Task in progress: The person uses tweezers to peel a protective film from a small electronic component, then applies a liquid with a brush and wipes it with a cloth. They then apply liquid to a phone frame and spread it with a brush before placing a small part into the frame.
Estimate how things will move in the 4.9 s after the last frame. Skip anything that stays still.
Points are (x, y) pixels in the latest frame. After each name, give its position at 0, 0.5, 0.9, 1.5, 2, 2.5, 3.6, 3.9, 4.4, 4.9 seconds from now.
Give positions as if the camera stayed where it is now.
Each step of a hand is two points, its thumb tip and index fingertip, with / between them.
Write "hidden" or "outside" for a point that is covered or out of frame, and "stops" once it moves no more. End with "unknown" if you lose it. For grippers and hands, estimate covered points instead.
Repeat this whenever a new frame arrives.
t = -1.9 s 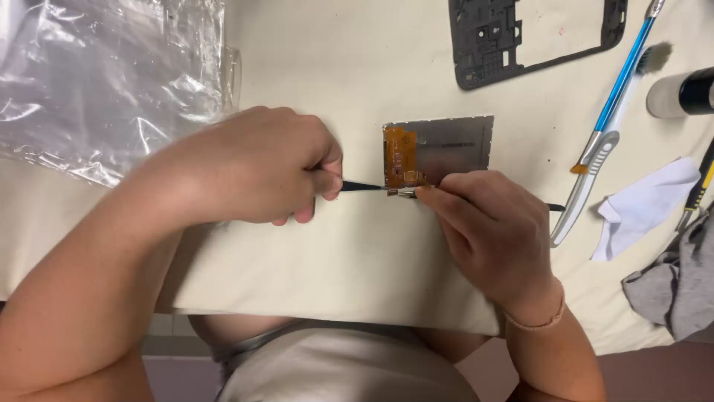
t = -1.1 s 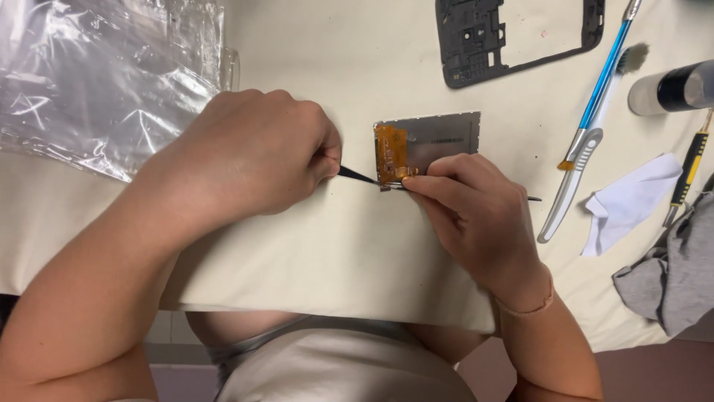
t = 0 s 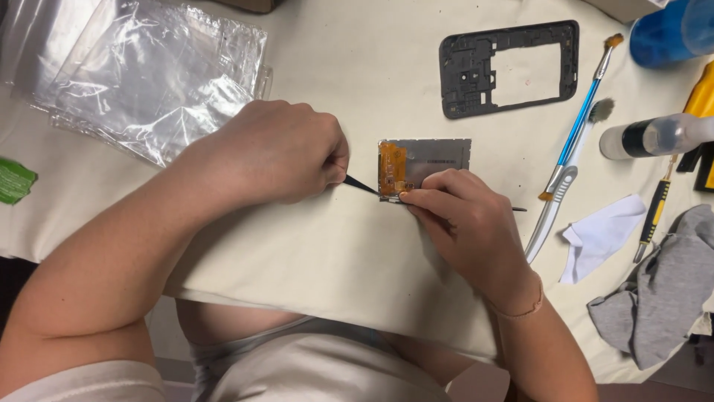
black pointed tweezers: (400, 200) (401, 200) (443, 221) (441, 220) (444, 220) (440, 221) (442, 222) (441, 222) (458, 219) (442, 165)
right hand: (414, 200)/(406, 201) (413, 199)/(407, 200) (410, 203)/(403, 201) (411, 199)/(404, 202) (408, 200)/(402, 203) (410, 201)/(402, 206) (414, 199)/(410, 207) (414, 198)/(411, 208) (422, 205)/(423, 210) (412, 147)/(402, 149)

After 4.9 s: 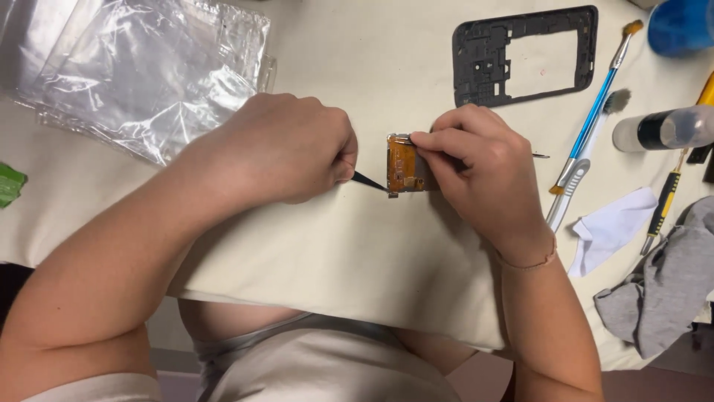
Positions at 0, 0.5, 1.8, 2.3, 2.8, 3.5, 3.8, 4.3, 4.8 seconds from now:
black tweezers with silver tips: (357, 175) (357, 176) (357, 176) (353, 177) (362, 185) (349, 115) (360, 83) (379, 75) (395, 71)
black pointed tweezers: (457, 160) (452, 154) (458, 168) (486, 163) (492, 212) (484, 223) stops
small needle-tip squeeze bottle: (669, 128) (669, 128) (669, 128) (669, 128) (669, 128) (669, 128) (669, 128) (679, 125) (507, 165)
left hand: (329, 160)/(331, 187) (326, 161)/(331, 186) (331, 162)/(328, 186) (340, 172)/(312, 195) (353, 181)/(332, 184) (331, 121)/(331, 113) (352, 99)/(342, 83) (368, 129)/(378, 72) (392, 197)/(419, 91)
right hand: (424, 140)/(414, 142) (418, 137)/(418, 148) (432, 162)/(418, 161) (468, 164)/(465, 144) (473, 206)/(495, 179) (398, 174)/(459, 151) (398, 158)/(471, 136) (629, 115)/outside (521, 178)/(508, 146)

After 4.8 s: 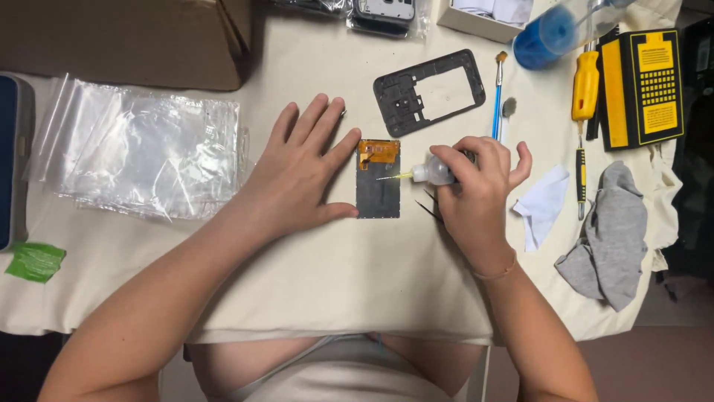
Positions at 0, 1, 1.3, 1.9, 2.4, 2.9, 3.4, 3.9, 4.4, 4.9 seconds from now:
small needle-tip squeeze bottle: (440, 170) (518, 144) (563, 119) (554, 124) stops
blue double-ended brush: (498, 109) (498, 109) (498, 109) (493, 124) (498, 186) (452, 208) (448, 209) (436, 204) (433, 204) (443, 195)
right hand: (454, 177)/(433, 155) (487, 152)/(520, 115) (530, 123)/(571, 107) (485, 138)/(499, 145) (461, 182)/(443, 176) (423, 206)/(399, 214) (420, 208)/(397, 216) (410, 207)/(386, 214) (407, 207)/(382, 215) (419, 178)/(391, 173)

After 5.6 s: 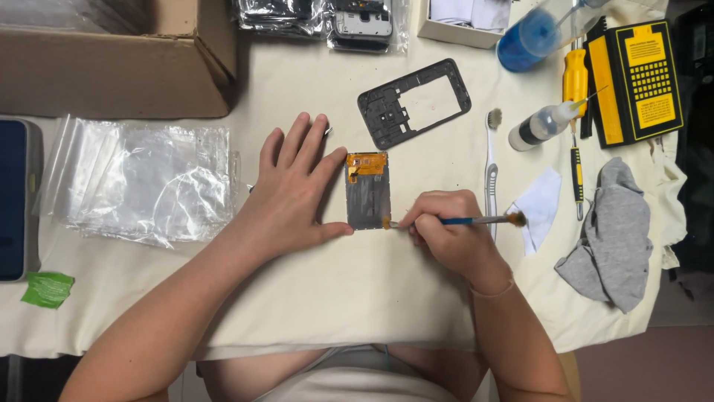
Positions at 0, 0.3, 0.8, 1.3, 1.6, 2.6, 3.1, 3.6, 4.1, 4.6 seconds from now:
black tweezers with silver tips: (326, 134) (326, 134) (326, 134) (326, 134) (326, 134) (326, 134) (326, 134) (299, 155) (317, 188) (322, 186)
blue double-ended brush: (454, 221) (458, 202) (450, 194) (442, 225) (438, 226) (364, 244) (369, 241) (416, 248) (431, 227) (416, 217)
left hand: (351, 234)/(342, 151) (349, 235)/(344, 154) (349, 235)/(343, 154) (350, 234)/(342, 153) (350, 235)/(341, 153) (353, 229)/(322, 128) (352, 230)/(322, 129) (303, 168)/(300, 160) (325, 191)/(313, 195) (328, 191)/(318, 196)
right hand: (428, 221)/(406, 233) (435, 192)/(406, 192) (428, 180)/(411, 165) (412, 216)/(398, 220) (408, 219)/(392, 219) (359, 219)/(348, 209) (358, 218)/(352, 206) (393, 224)/(386, 213) (405, 202)/(398, 193) (398, 195)/(388, 183)

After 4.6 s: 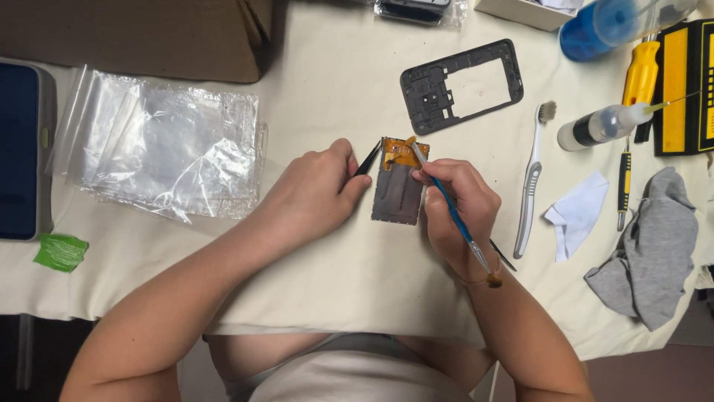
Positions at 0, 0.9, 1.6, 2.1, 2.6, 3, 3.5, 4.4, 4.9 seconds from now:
black tweezers with silver tips: (361, 170) (379, 156) (378, 156) (378, 157) (379, 167) (379, 165) (378, 167) (370, 157) (371, 158)
blue double-ended brush: (453, 211) (446, 207) (446, 204) (447, 204) (447, 201) (481, 110) (466, 100) (506, 141) (485, 153)
left hand: (360, 173)/(348, 178) (353, 185)/(358, 184) (355, 184)/(359, 187) (354, 182)/(356, 192) (363, 181)/(366, 172) (361, 186)/(367, 171) (365, 172)/(366, 188) (345, 179)/(345, 178) (350, 175)/(345, 181)
right hand: (437, 186)/(426, 171) (434, 180)/(426, 168) (436, 179)/(427, 166) (435, 178)/(427, 166) (434, 178)/(427, 163) (422, 119)/(411, 128) (415, 117)/(406, 131) (492, 153)/(513, 191) (474, 160)/(496, 178)

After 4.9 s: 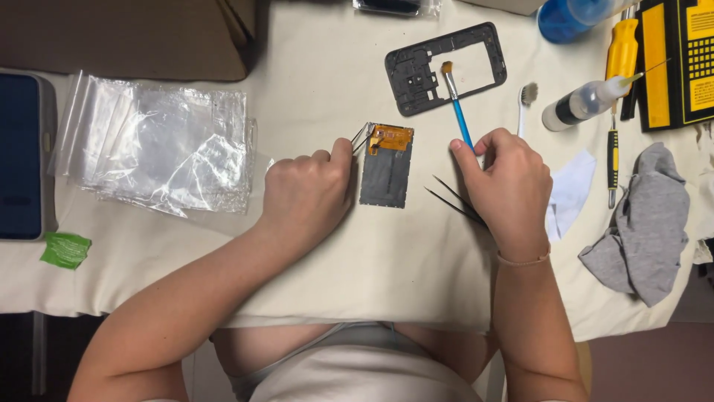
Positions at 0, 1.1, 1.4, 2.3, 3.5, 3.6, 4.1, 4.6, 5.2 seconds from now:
phone display panel with orange flex cable: (386, 165) (386, 166) (386, 166) (412, 143) (392, 168) stops
black tweezers with silver tips: (355, 145) hidden hidden (303, 142) stops
spray bottle of blue liquid: (581, 10) (581, 10) (581, 10) (581, 10) (581, 10) (581, 10) (534, 98) (492, 175) (453, 247)
left hand: (337, 164)/(333, 170) (357, 161)/(372, 135) (363, 207)/(371, 134) (371, 150)/(381, 139) (368, 240)/(379, 211) (383, 201)/(392, 163) (381, 198)/(375, 179) (361, 150)/(352, 143) (364, 156)/(360, 146)
right hand: (457, 143)/(480, 160) (393, 207)/(396, 166) (396, 206)/(410, 165) (426, 155)/(435, 136) (453, 122)/(461, 118) (539, 109)/(547, 117) unknown

